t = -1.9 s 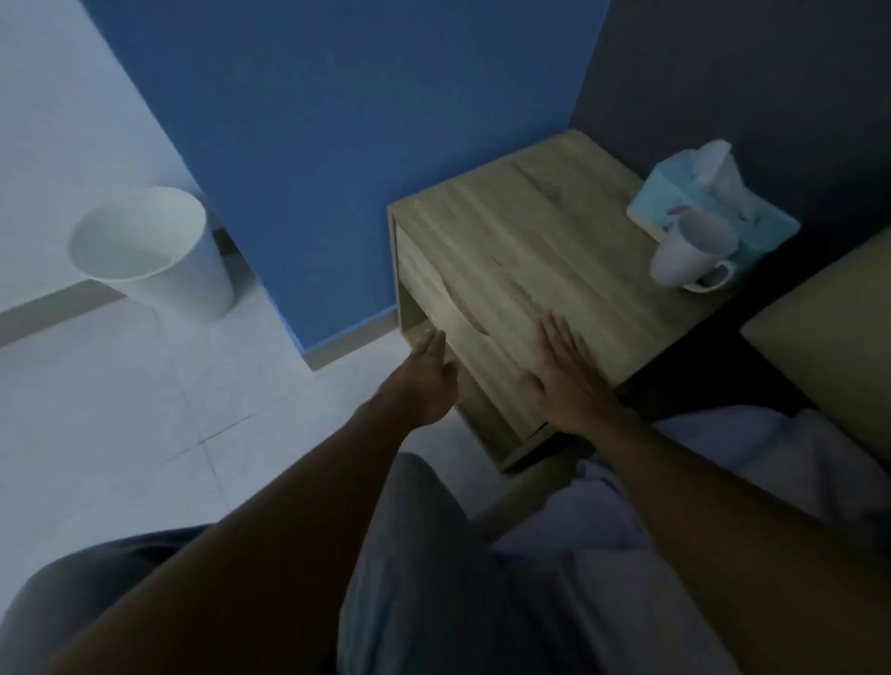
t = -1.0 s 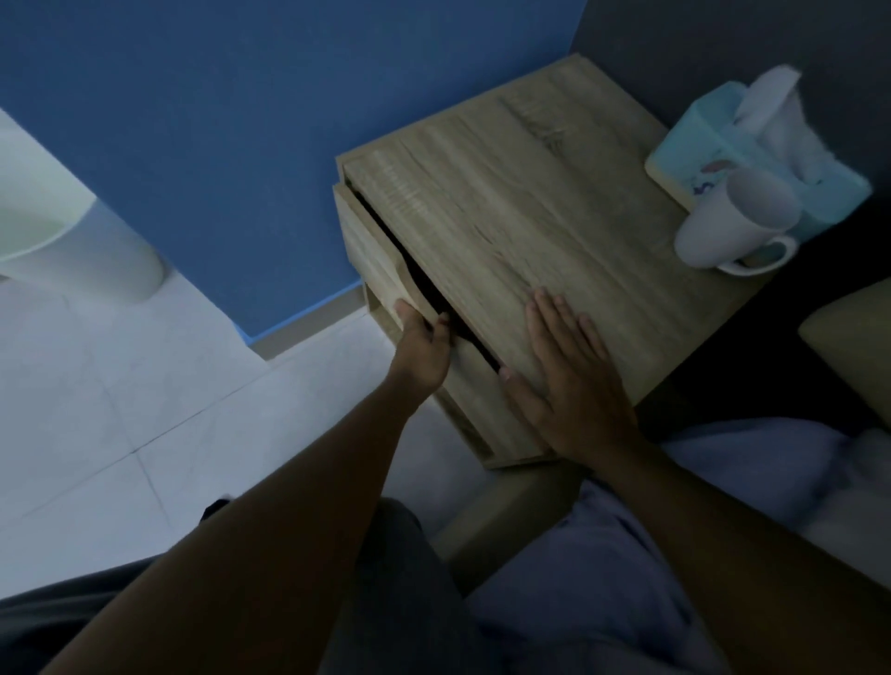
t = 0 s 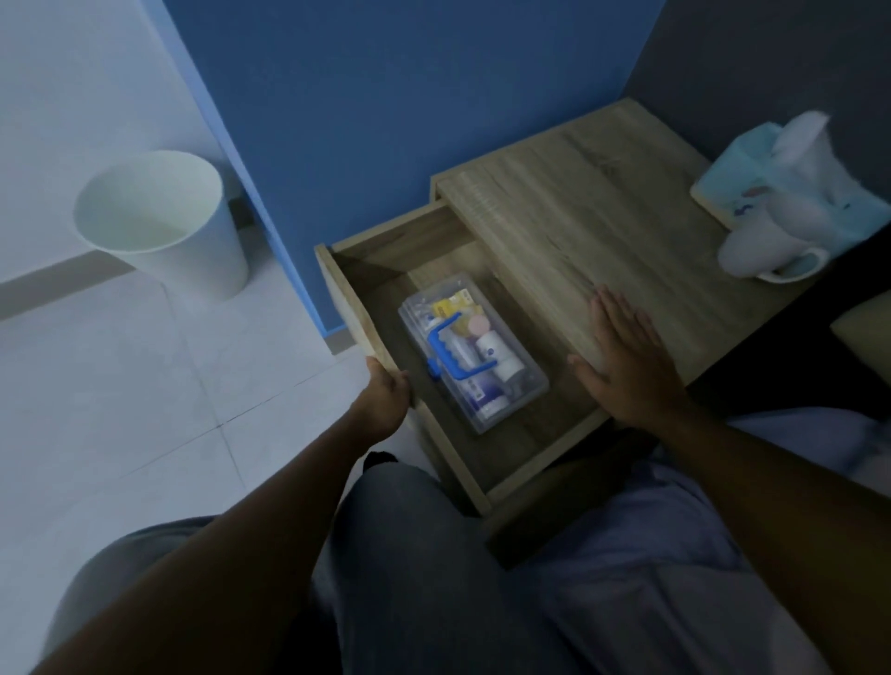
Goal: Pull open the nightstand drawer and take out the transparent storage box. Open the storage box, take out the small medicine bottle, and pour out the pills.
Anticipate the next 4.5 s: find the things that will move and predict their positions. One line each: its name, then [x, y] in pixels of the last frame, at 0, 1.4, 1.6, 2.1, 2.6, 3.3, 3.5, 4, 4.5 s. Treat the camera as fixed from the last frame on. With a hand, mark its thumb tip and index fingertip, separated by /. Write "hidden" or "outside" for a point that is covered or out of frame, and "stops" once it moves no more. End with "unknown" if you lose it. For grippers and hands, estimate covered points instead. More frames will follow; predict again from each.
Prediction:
wooden nightstand drawer: [439, 365] [471, 391] stops
transparent storage box with blue handle: [471, 352] [462, 318] [456, 252] [530, 183] [537, 174] [535, 169] [535, 164] [541, 173] [536, 180]
left hand: [410, 369]/[384, 352] [422, 259]/[402, 249] [414, 168]/[372, 159] [473, 116]/[450, 113] [476, 155]/[457, 125] [481, 203]/[484, 186] [487, 215]/[480, 181] [486, 218]/[497, 143] [476, 205]/[501, 142]
right hand: [575, 358]/[597, 297] [476, 338]/[517, 323] [510, 262]/[531, 260] [591, 183]/[607, 177] [581, 162]/[630, 138] [537, 218]/[592, 147] [535, 221]/[589, 148] [684, 85]/[688, 55] [651, 174]/[677, 168]

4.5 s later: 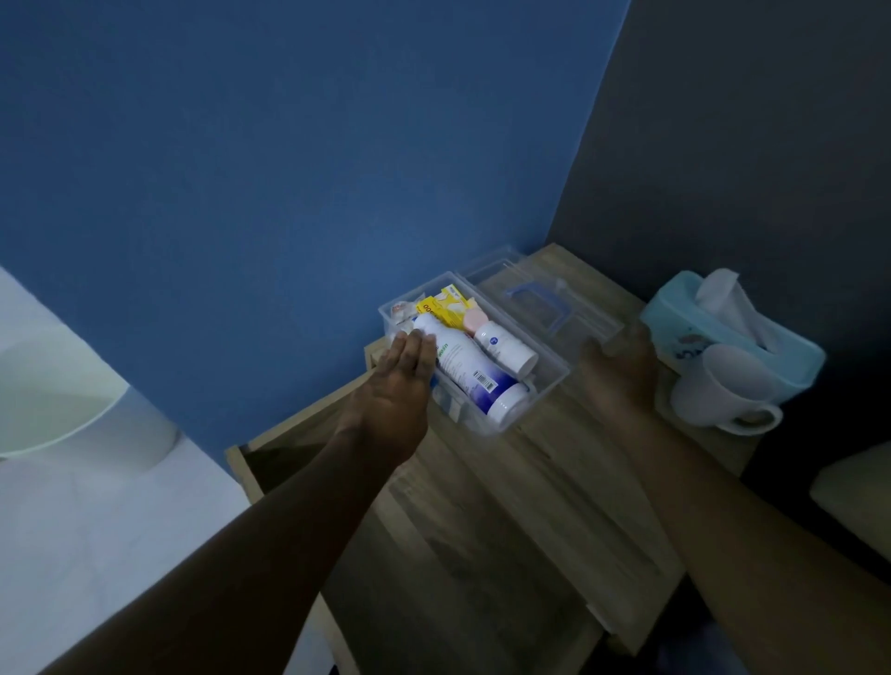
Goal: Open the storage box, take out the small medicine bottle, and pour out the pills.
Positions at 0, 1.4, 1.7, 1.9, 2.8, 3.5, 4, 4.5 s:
small clear pill jar: hidden [523, 357] [582, 425] [630, 443] [610, 454] [607, 433] [594, 479] [579, 474]
small round pink cap: [475, 320] [533, 342] [593, 411] [641, 424] [620, 430] [699, 331] [643, 491] [625, 528]
left hand: [410, 392]/[430, 327] [516, 343]/[545, 350] [574, 404]/[612, 419] [616, 414]/[690, 452] [580, 428]/[643, 452] [578, 428]/[615, 411] [622, 497]/[603, 460] [587, 482]/[579, 444]
right hand: [588, 341]/[611, 329] [543, 358]/[528, 320] [619, 430]/[600, 388] [679, 445]/[645, 394] [639, 458]/[631, 404] [701, 378]/[696, 299] [634, 501]/[657, 518] [621, 544]/[633, 515]

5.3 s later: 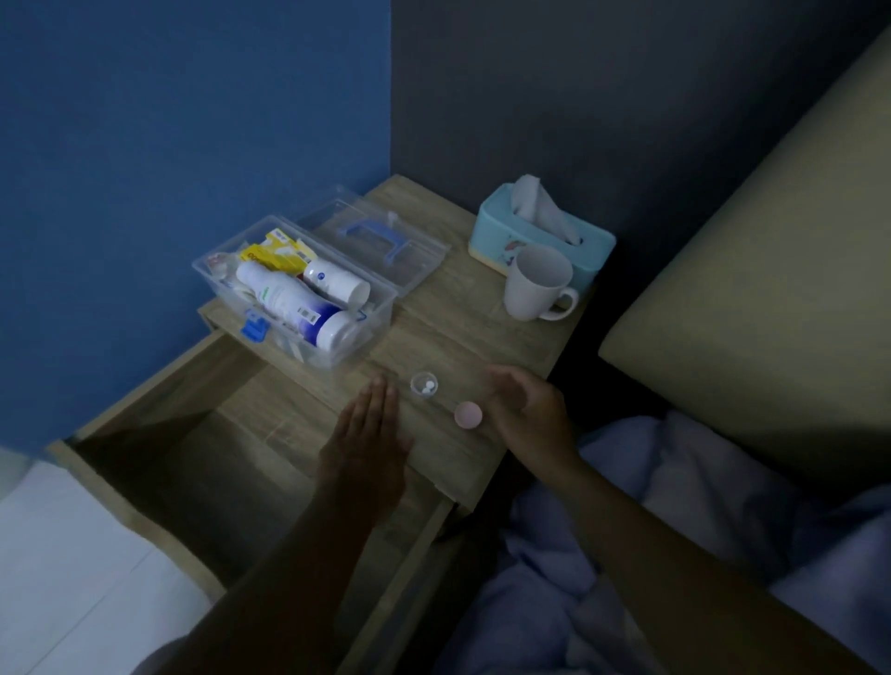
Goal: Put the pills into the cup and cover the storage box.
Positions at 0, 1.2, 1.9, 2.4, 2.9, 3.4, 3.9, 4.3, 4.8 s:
transparent storage box with blue handle: [299, 292] [299, 292] [299, 292] [299, 292] [300, 291] [291, 289] [275, 285] [285, 284] [286, 280]
white mug: [537, 284] [488, 303] [469, 335] [480, 335] stops
left hand: [411, 433]/[393, 380] [417, 432]/[397, 377] [414, 439]/[396, 379] [283, 407]/[247, 338] [267, 382]/[243, 299] [264, 388]/[253, 305] [252, 393]/[229, 328] [250, 328]/[223, 254] [271, 335]/[207, 277]
right hand: [493, 393]/[484, 371] [476, 340]/[494, 261] [460, 374]/[474, 284] [372, 309]/[412, 277] [399, 250]/[422, 266] [369, 216]/[395, 196] [303, 333]/[317, 298] [302, 321]/[323, 267] [301, 321]/[324, 270]

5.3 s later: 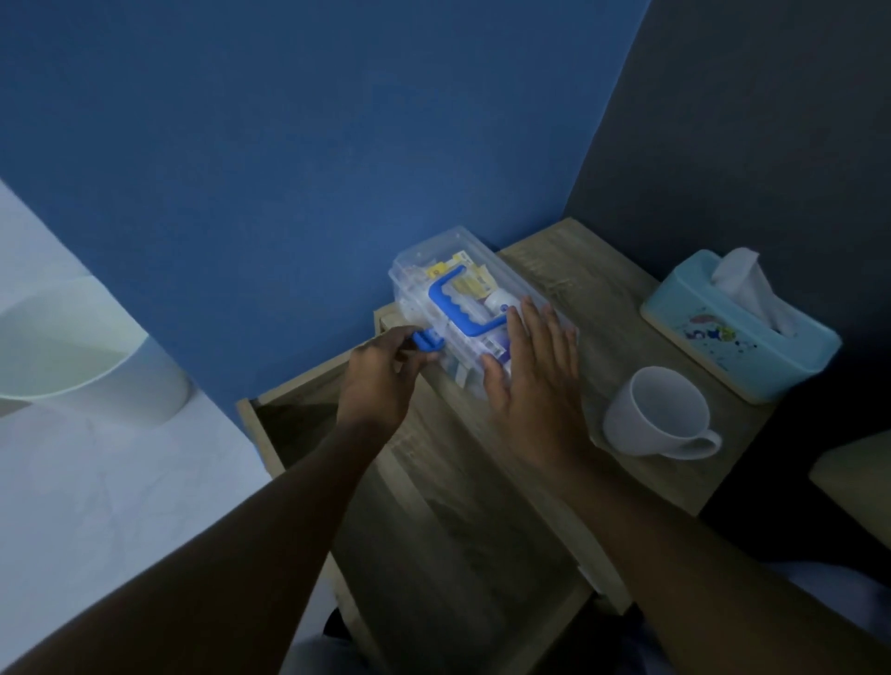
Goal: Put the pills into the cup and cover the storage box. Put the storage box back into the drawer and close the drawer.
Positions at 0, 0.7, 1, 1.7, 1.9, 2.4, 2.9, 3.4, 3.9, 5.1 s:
transparent storage box with blue handle: [476, 308] [478, 307] [478, 308] [477, 308] [477, 310] [478, 315] [455, 340] [405, 461] [410, 489] [460, 459]
left hand: [435, 349]/[423, 326] [434, 339]/[437, 326] [427, 358]/[433, 322] [450, 393]/[450, 349] [407, 356]/[414, 329] [430, 256]/[404, 264] [387, 280]/[367, 286] [345, 388]/[317, 388] [357, 436]/[351, 433] [321, 531]/[264, 470]
right hand: [490, 354]/[516, 308] [489, 354]/[516, 305] [488, 355]/[515, 307] [489, 356]/[514, 309] [493, 350]/[513, 306] [533, 316]/[566, 323] [521, 354]/[536, 358] [480, 499]/[504, 503] [469, 532]/[506, 510] [504, 534]/[502, 460]

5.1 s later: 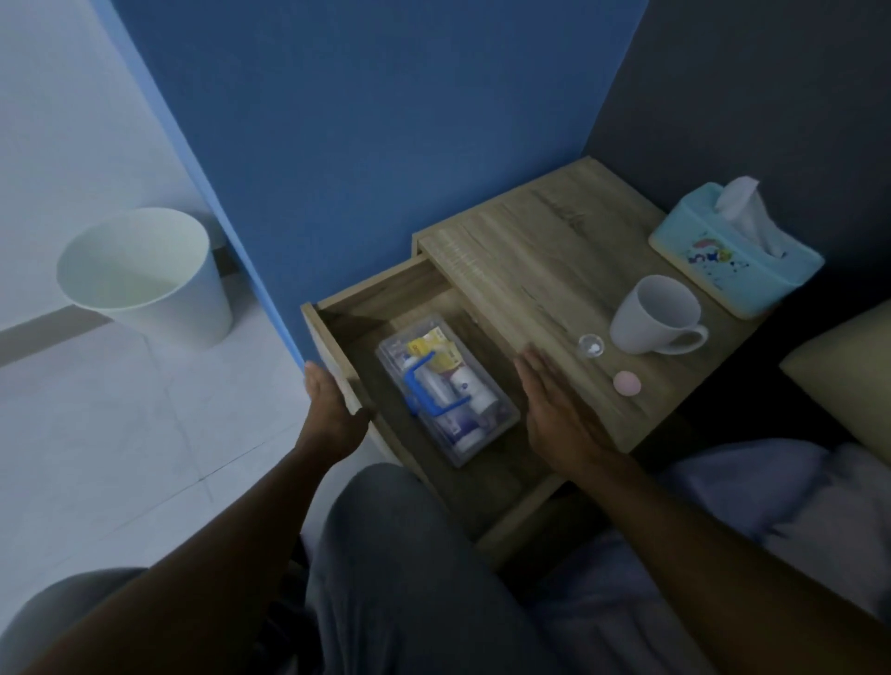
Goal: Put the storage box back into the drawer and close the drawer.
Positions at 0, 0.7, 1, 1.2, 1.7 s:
wooden nightstand drawer: [432, 411] [446, 384] [464, 366] [475, 357] [482, 349]
left hand: [378, 402]/[329, 357] [438, 375]/[399, 347] [473, 353]/[431, 329] [489, 340]/[453, 321] [488, 342]/[467, 317]
right hand: [524, 409]/[525, 351] [546, 405]/[537, 358] [548, 395]/[535, 355] stops

